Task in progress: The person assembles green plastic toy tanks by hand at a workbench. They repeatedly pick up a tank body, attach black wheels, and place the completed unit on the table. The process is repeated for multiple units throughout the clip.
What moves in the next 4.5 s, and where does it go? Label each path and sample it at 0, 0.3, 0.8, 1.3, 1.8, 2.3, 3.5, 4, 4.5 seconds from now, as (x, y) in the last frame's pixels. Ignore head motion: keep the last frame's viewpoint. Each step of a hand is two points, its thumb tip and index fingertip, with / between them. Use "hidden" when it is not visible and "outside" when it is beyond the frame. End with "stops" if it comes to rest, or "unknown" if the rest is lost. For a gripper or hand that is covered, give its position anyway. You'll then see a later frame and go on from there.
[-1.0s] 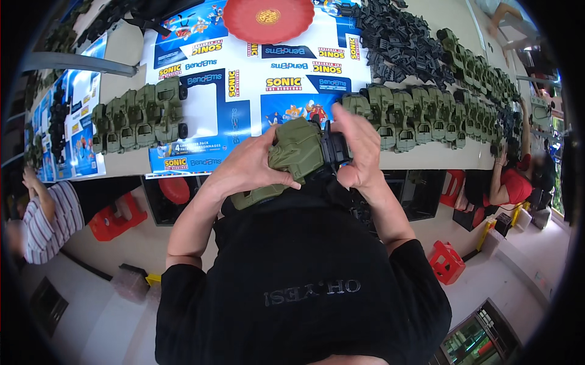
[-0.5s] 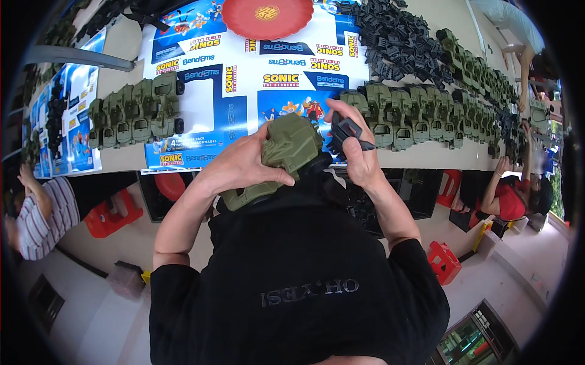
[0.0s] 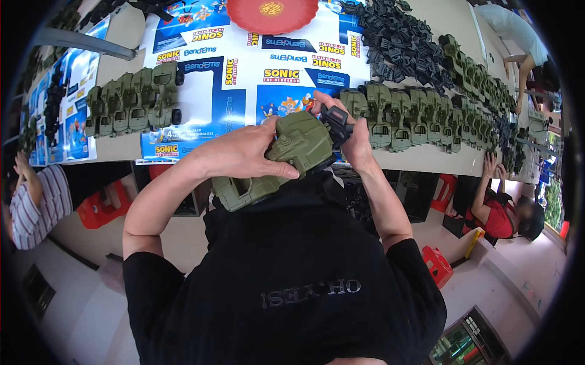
green toy military vehicle: (281, 161) (282, 157) (285, 153) (284, 155) (281, 163) (276, 173) (280, 176) (277, 175) (269, 162)
black plastic bumper part: (335, 123) (334, 116) (336, 112) (330, 114) (330, 134) (328, 150) (331, 158) (326, 153) (322, 160)
left hand: (296, 177)/(276, 127) (305, 168)/(281, 132) (307, 166)/(279, 130) (303, 168)/(281, 129) (293, 184)/(281, 135) (288, 194)/(285, 151) (290, 198)/(272, 145) (286, 200)/(276, 141) (268, 193)/(287, 140)
right hand: (368, 121)/(315, 96) (351, 112)/(316, 93) (354, 107)/(318, 94) (340, 122)/(319, 91) (353, 130)/(322, 106) (330, 144)/(313, 135) (347, 137)/(301, 131) (340, 132)/(317, 96) (323, 129)/(304, 120)

